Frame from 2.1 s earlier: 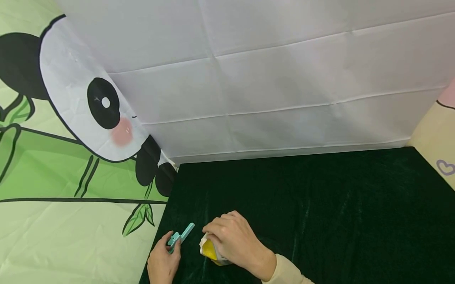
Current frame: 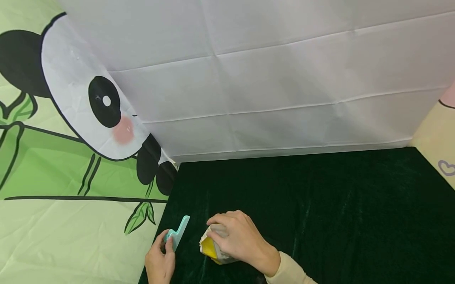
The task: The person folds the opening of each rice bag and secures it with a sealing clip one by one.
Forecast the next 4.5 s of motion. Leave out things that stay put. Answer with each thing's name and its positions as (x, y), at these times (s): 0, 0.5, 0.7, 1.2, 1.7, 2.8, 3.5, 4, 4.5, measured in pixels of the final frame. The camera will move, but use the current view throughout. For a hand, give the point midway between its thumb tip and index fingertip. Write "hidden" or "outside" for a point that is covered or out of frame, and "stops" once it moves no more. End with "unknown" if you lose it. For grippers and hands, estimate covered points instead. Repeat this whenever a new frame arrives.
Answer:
yellow and white rice bag: (217, 246) (217, 246) (217, 246) (219, 245) (224, 240) stops
right hand: (201, 228) (201, 229) (201, 229) (203, 227) (208, 224) (210, 222) stops

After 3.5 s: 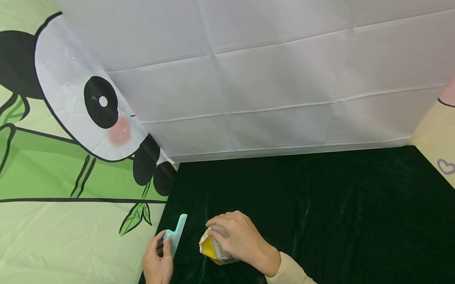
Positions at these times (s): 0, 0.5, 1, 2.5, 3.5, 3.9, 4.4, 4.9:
light blue sealing clip: (176, 234) (176, 236) (178, 236) (179, 240) (182, 240) stops

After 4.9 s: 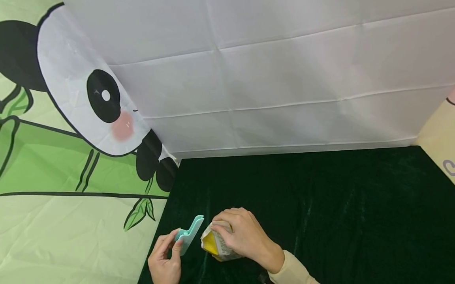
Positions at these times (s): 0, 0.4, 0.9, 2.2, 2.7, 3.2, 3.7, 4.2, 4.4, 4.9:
light blue sealing clip: (188, 235) (193, 237) (193, 238) (196, 238) (198, 237) (196, 236) (200, 243) (185, 241) (181, 245) (183, 240)
left hand: (175, 232) (178, 232) (178, 234) (182, 234) (183, 235) (182, 232) (184, 238) (173, 235) (172, 232) (186, 234)

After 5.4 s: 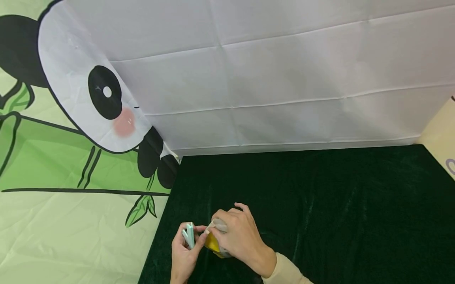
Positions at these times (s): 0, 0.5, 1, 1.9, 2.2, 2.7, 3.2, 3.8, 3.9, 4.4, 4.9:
light blue sealing clip: (189, 235) (195, 234) (194, 236) (195, 232) (197, 229) (195, 234) (195, 235) (198, 235) (198, 234) (201, 232) (203, 231)
left hand: (196, 228) (198, 224) (197, 228) (182, 225) (185, 226) (183, 229) (183, 229) (185, 229) (185, 229) (188, 228) (190, 227)

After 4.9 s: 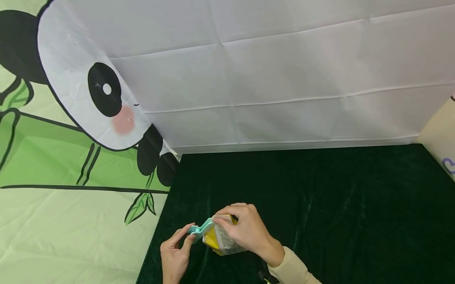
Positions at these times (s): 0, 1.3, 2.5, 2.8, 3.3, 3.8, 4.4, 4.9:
light blue sealing clip: (201, 230) (201, 230) (202, 229) (203, 230) (204, 228) stops
right hand: (207, 219) (228, 237) stops

